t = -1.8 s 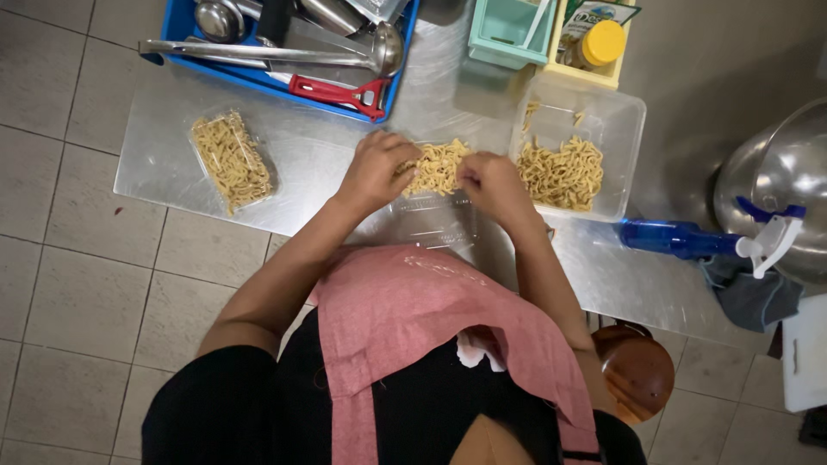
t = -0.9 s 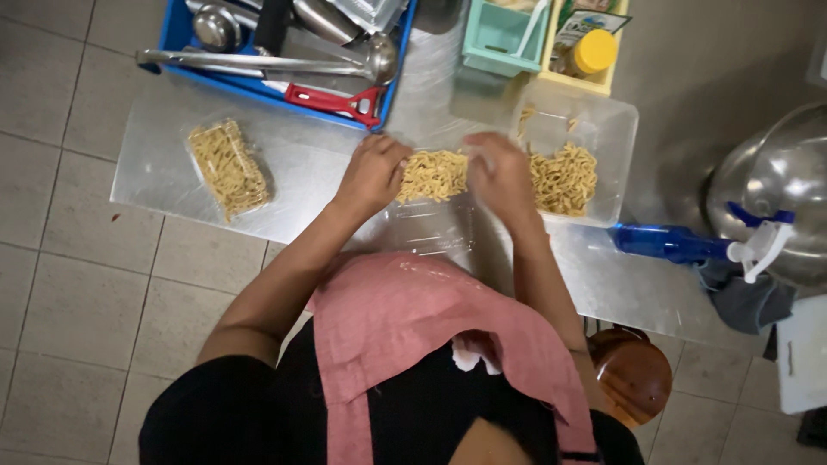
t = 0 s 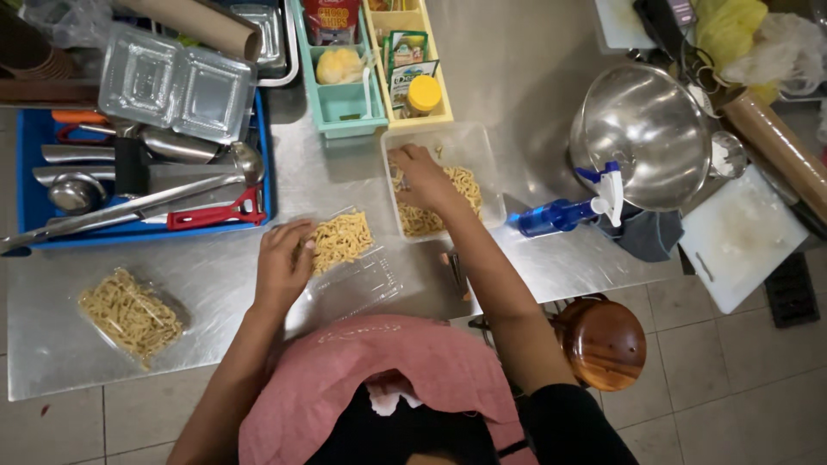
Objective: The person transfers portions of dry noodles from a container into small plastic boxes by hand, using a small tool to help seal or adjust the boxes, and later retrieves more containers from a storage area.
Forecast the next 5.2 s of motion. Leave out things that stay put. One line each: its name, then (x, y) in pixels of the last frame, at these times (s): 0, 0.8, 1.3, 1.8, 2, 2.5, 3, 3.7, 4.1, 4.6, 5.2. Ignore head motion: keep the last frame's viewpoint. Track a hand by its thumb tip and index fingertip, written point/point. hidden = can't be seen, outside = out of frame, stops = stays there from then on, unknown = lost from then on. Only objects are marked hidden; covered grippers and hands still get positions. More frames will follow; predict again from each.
clear plastic clamshell box of noodles: (345, 254) (353, 255) (354, 255) (348, 258) (343, 261) (349, 256) (350, 257) (348, 265) (347, 264) (350, 264) (331, 279)
pinch of dry noodles: hidden (407, 184) (397, 177) (354, 227) (334, 245) hidden hidden hidden hidden hidden hidden
left hand: (310, 244)/(311, 228) (307, 236)/(305, 226) (308, 241)/(308, 231) (316, 249)/(312, 233) (329, 260)/(319, 239) (311, 245)/(310, 238) (315, 255)/(310, 241) (309, 256)/(309, 242) (303, 262)/(303, 248) (307, 261)/(307, 250) (295, 270)/(305, 255)
right hand: (401, 194)/(392, 155) (404, 194)/(402, 181) (400, 178)/(400, 172) (352, 237)/(349, 223) (347, 256)/(338, 240) (361, 249)/(359, 243) (353, 287)/(360, 284) (366, 248)/(362, 225) (374, 265)/(371, 247) (388, 315)/(382, 309) (348, 251)/(343, 244)

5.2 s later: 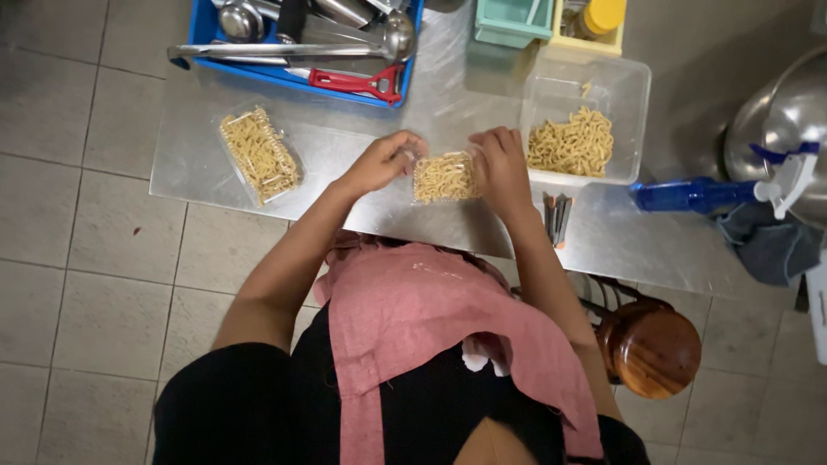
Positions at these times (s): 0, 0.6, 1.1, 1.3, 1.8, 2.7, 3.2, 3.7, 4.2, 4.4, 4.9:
clear plastic clamshell box of noodles: (445, 177) (441, 194) (443, 206) (447, 202) (454, 162) (452, 173) (460, 172) (465, 176) (468, 181) (468, 181) (460, 181)
small metal stapler with orange tips: (556, 220) (556, 220) (556, 220) (556, 220) (556, 220) (523, 228) (492, 212) (496, 209) (495, 214) (497, 214) (486, 211)
left hand: (411, 159)/(424, 148) (427, 169)/(422, 163) (432, 170)/(425, 166) (445, 161)/(436, 155) (458, 170)/(456, 151) (463, 180)/(463, 152) (469, 187)/(472, 149) (468, 202)/(470, 161) (469, 207)/(473, 169) (469, 208)/(472, 170) (461, 203)/(474, 163)
right hand: (475, 152)/(474, 143) (468, 170)/(467, 169) (457, 188)/(459, 190) (462, 182)/(466, 188) (485, 162)/(484, 170) (534, 212)/(534, 201) (486, 214)/(480, 190) (479, 217)/(492, 184) (473, 224)/(486, 205) (476, 223)/(490, 212) (473, 212)/(477, 208)

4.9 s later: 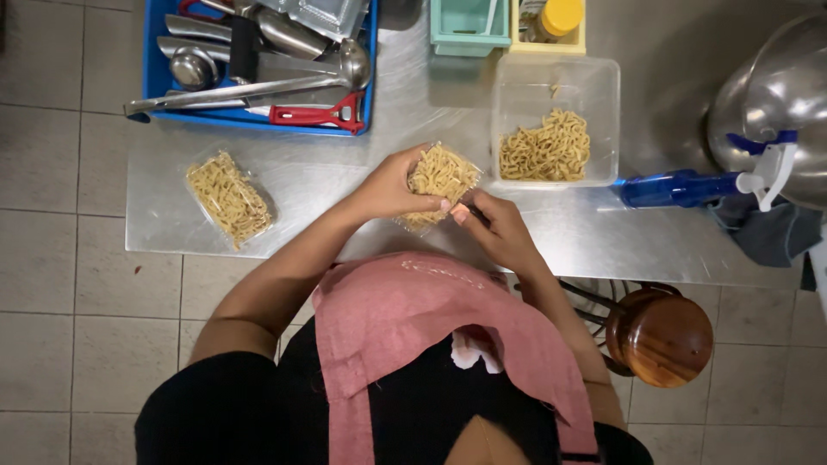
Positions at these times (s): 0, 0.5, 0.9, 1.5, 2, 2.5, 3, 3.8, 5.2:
clear plastic clamshell box of noodles: (439, 183) (425, 173) (419, 170) (432, 172) (439, 173) (440, 177) (438, 176) (413, 175) (424, 152)
small metal stapler with orange tips: (469, 211) (474, 205) (470, 196) (464, 199) (464, 204) (465, 203) (464, 203) (481, 197) (163, 61)
left hand: (444, 206)/(451, 164) (436, 183)/(432, 147) (432, 180)/(428, 146) (438, 188)/(433, 145) (446, 193)/(438, 158) (446, 198)/(440, 160) (443, 196)/(437, 162) (418, 180)/(400, 136) (175, 67)/(205, 66)
right hand: (456, 213)/(462, 209) (453, 217)/(477, 187) (469, 204)/(471, 190) (461, 206)/(463, 180) (454, 219)/(469, 193) (455, 209)/(465, 197) (455, 208)/(464, 194) (498, 185)/(482, 171) outside

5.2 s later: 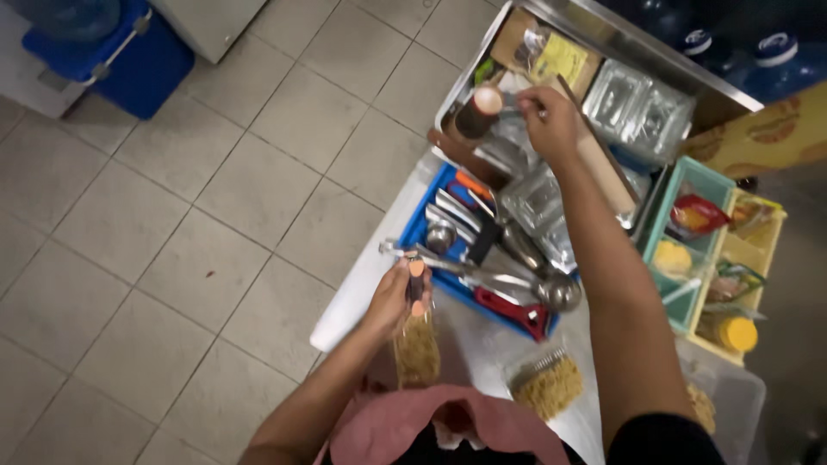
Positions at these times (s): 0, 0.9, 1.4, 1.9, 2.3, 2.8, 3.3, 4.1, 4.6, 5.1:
small metal stapler with orange tips: (415, 283) (415, 252) (416, 271) (444, 317) (435, 313) (416, 311) (412, 315) (397, 315) (420, 320) (448, 334)
small green staple box: (485, 70) (514, 28) (493, 218) (475, 337) (460, 336) (454, 334) (449, 336) (436, 348) (451, 346) (478, 340)
left hand: (402, 259)/(424, 269) (431, 257)/(427, 248) (435, 270)/(440, 261) (467, 326)/(462, 322) (461, 318)/(454, 300) (444, 303)/(433, 310) (439, 308)/(429, 309) (425, 304)/(417, 312) (443, 315)/(432, 303) (473, 335)/(463, 312)
right hand: (524, 101)/(519, 97) (518, 40)/(524, 28) (506, 201)/(508, 187) (483, 318)/(483, 306) (476, 320)/(477, 303) (468, 324)/(476, 318) (495, 320)/(492, 322) (456, 341)/(460, 335) (472, 328)/(472, 322) (496, 307)/(494, 303)

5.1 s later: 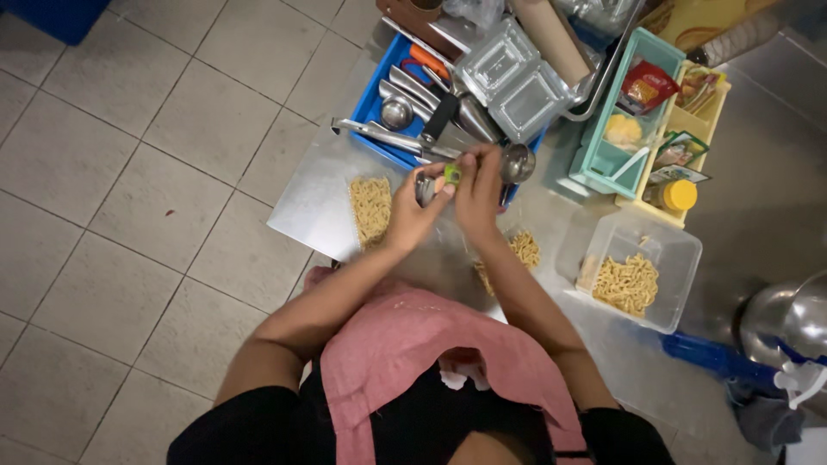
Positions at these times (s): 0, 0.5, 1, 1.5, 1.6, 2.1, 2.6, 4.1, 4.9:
small metal stapler with orange tips: (426, 189) (430, 173) (437, 177) (435, 170) (426, 166) (437, 190) (423, 207) (412, 204) (410, 219)
small green staple box: (452, 173) (496, 117) (545, 54) stops
left hand: (451, 187)/(440, 165) (433, 171)/(442, 161) (449, 180)/(449, 173) (395, 141)/(408, 135) (380, 125)/(396, 120) (403, 141)/(422, 138) (423, 154)/(442, 154) (410, 160)/(420, 183) (413, 186)/(416, 190)
right hand: (473, 157)/(472, 155) (569, 43)/(566, 46) (468, 161)/(475, 153) (514, 165)/(524, 160) (501, 177)/(510, 170) (472, 174)/(474, 172) (468, 176)/(471, 171) (472, 178)/(475, 176) (464, 184)/(469, 179)

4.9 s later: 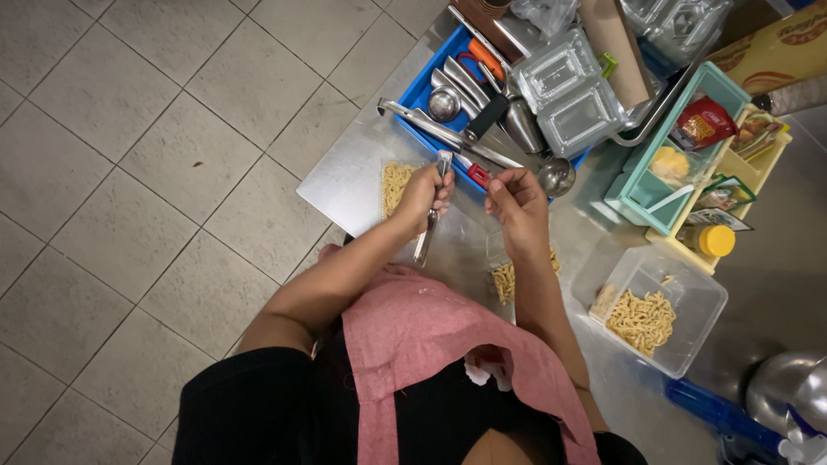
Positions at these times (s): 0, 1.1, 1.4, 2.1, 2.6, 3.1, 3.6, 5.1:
small metal stapler with orange tips: (433, 209) (444, 247) (445, 249) (444, 250) (445, 247) (447, 237) (450, 234) (451, 210)
thin strip of staples: (487, 178) (461, 218) hidden hidden hidden hidden hidden hidden
left hand: (443, 177)/(445, 182) (453, 231)/(476, 206) (460, 233)/(475, 222) (458, 232)/(476, 220) (456, 231)/(474, 219) (458, 228)/(479, 204) (451, 221)/(471, 200) (452, 203)/(454, 176)
right hand: (496, 183)/(502, 180) (470, 218)/(466, 210) (471, 228)/(465, 223) (473, 235)/(466, 229) (473, 225)/(468, 220) (472, 216)/(475, 212) (477, 210)/(475, 204) (443, 263)/(463, 203)

